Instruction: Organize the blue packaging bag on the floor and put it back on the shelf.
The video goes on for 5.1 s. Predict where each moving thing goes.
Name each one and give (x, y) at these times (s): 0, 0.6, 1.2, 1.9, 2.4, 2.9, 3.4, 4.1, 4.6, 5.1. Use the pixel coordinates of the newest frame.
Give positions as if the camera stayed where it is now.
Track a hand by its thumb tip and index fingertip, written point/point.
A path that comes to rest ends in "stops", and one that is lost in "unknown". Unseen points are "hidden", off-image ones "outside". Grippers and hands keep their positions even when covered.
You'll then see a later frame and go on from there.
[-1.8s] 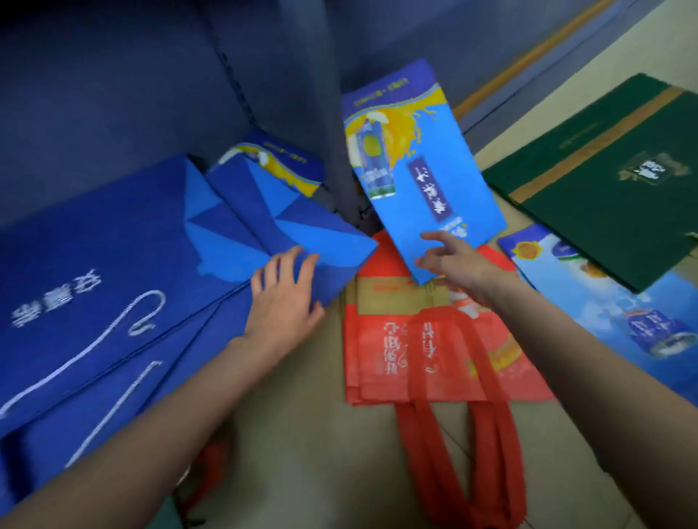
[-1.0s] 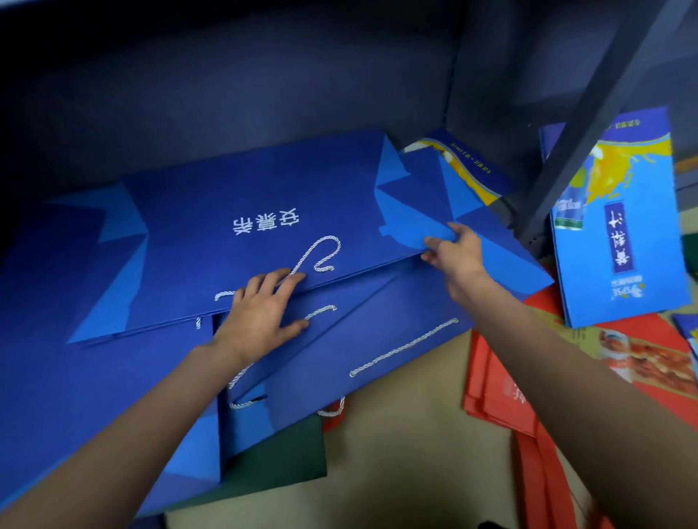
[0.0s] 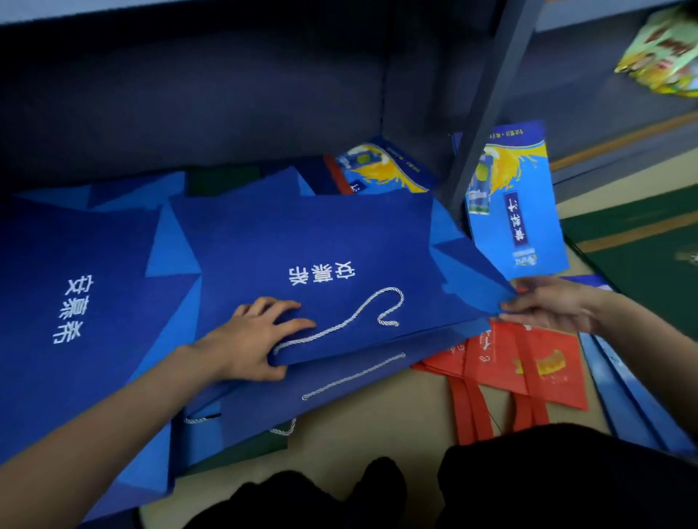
dark blue paper bag with white lettering: (327, 273) (313, 310) (315, 315) (531, 343) (550, 370) (662, 300) (666, 293) outside outside outside
dark blue paper bag with white lettering: (267, 185) (267, 185) (267, 185) (267, 185) (267, 185) (267, 185) (267, 185) (267, 185) (267, 185) (325, 312)
left hand: (289, 369)/(314, 318) (322, 312)/(330, 273) (274, 328)/(263, 276) (406, 335)/(420, 293) (454, 347)/(445, 303) (558, 303)/(546, 258) (522, 317)/(530, 281) (619, 221)/(607, 200) (485, 283)/(482, 276) (325, 317)/(327, 274)
right hand: (503, 311)/(489, 292) (449, 304)/(454, 272) (428, 311)/(462, 258) (657, 304)/outside (591, 414)/(634, 421) outside (666, 385)/outside outside (587, 294)/(588, 285) (392, 313)/(398, 293)

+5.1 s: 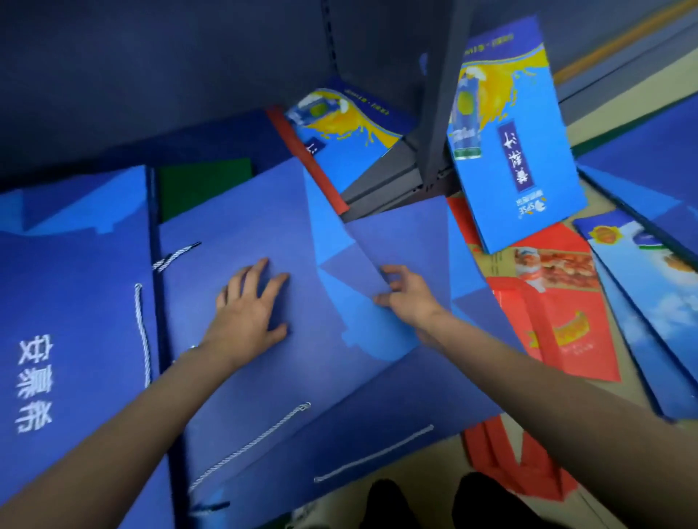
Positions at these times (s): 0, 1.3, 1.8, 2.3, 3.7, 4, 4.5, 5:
dark blue paper bag with white lettering: (273, 327) hidden hidden hidden outside stops
dark blue paper bag with white lettering: (404, 382) (404, 382) (404, 382) (404, 382) (404, 382) (475, 348) (461, 348) (452, 345)
light blue pear juice bag: (510, 136) (510, 136) (510, 136) (510, 136) (600, 215) (601, 206) (601, 206) (560, 204)

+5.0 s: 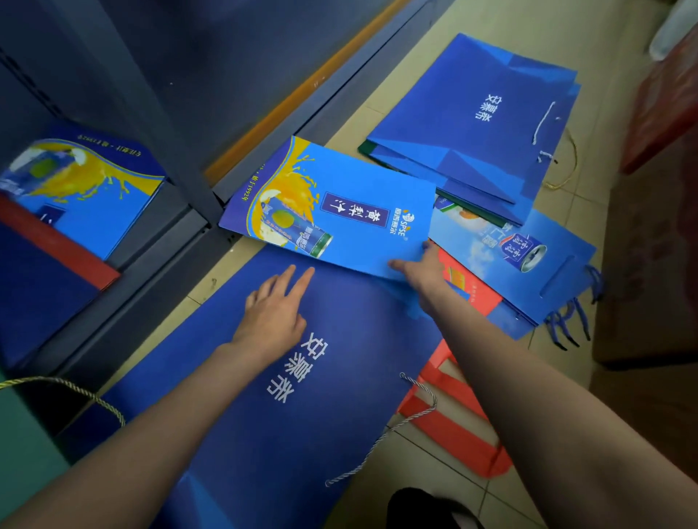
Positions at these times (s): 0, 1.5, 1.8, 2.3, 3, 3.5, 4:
dark blue paper bag with white lettering: (284, 387) (392, 275) (394, 276) (425, 207) (473, 132) (456, 127) (456, 127)
light blue pear juice bag: (333, 209) hidden hidden hidden (434, 223) stops
left hand: (298, 308)/(306, 259) (292, 332)/(286, 285) (281, 327)/(269, 266) (327, 259)/(312, 198) (366, 241)/(374, 202) (368, 257)/(381, 225) (225, 301)/(234, 253)
right hand: (388, 264)/(418, 246) (496, 240)/(527, 223) (452, 308)/(477, 292) (499, 234)/(530, 193) (508, 228)/(524, 212) (466, 221)/(453, 200) (369, 241)/(368, 213)

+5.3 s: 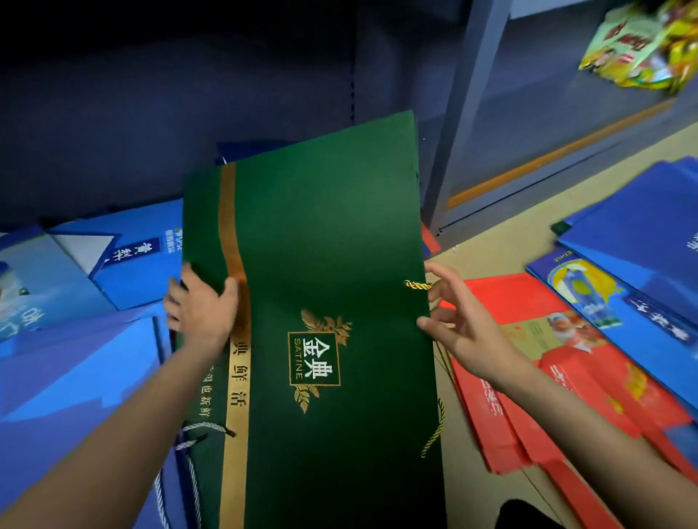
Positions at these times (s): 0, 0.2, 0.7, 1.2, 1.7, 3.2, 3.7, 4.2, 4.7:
green Satine bag with gold stripe: (311, 338) (311, 346) (325, 294) (544, 360) (601, 345) (655, 247) stops
dark blue paper bag with white lettering: (71, 420) (71, 420) (71, 420) (71, 420) (71, 420) (71, 420) (71, 420) outside outside
left hand: (228, 276)/(182, 263) (189, 284)/(172, 273) (192, 337)/(125, 321) (473, 267)/(437, 215) (580, 257)/(557, 212) (558, 273)/(572, 243) (376, 289)/(395, 270) (96, 364)/(99, 332) (143, 377)/(157, 355)
right hand: (415, 319)/(415, 264) (421, 296)/(410, 251) (369, 194)/(364, 124) (669, 307)/outside outside outside (493, 261)/(488, 252) (203, 348)/(192, 321) (196, 382)/(187, 337)

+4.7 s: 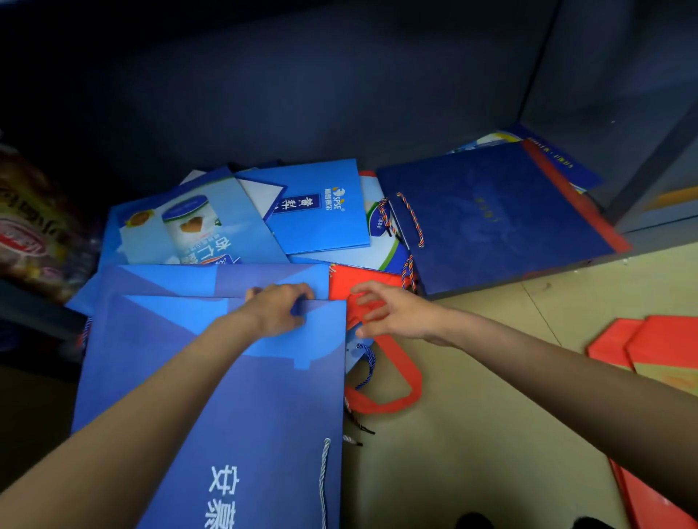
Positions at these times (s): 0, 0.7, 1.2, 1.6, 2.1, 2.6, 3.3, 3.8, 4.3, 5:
dark blue paper bag with white lettering: (218, 436) (626, 354) outside outside outside outside stops
dark blue paper bag with white lettering: (196, 280) (196, 280) hidden hidden hidden hidden (220, 391) (631, 237) (697, 430) outside
left hand: (301, 317)/(311, 300) (512, 288)/(480, 259) outside (636, 399)/(640, 336) outside (681, 314)/outside (281, 289)/(269, 265) (483, 191)/(457, 128) (534, 373)/(529, 336) (673, 371)/(655, 319)
right hand: (353, 334)/(344, 291) outside outside outside outside outside (383, 298)/(377, 268) outside outside outside

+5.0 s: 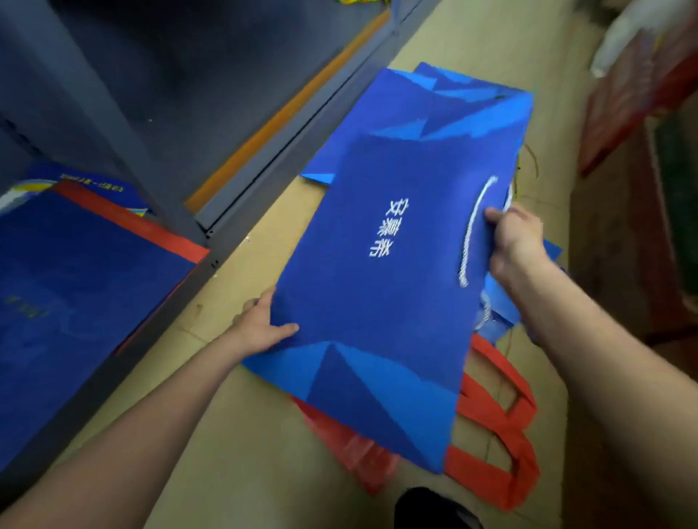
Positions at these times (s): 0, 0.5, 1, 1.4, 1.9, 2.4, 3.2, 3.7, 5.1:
green Satine bag with gold stripe: (438, 125) (438, 125) (438, 125) (438, 125) (438, 125) (386, 107) (383, 105) (383, 94) (391, 78)
dark blue paper bag with white lettering: (393, 262) (415, 167) (402, 145) (446, 115) (442, 157) (443, 142) (440, 126) (435, 117) (424, 111)
left hand: (296, 324)/(271, 286) (360, 255)/(352, 209) (345, 216)/(342, 178) (388, 198)/(384, 158) (378, 224)/(387, 181) (358, 204)/(357, 158) (357, 191)/(355, 159) (352, 170)/(343, 151) (382, 204)/(396, 161)
right hand: (480, 213)/(484, 200) (486, 164)/(498, 139) (427, 181)/(445, 174) (495, 126)/(512, 113) (473, 213)/(502, 206) (474, 234)/(499, 194) (464, 226)/(492, 184) (455, 210)/(480, 178) (435, 166)/(477, 174)

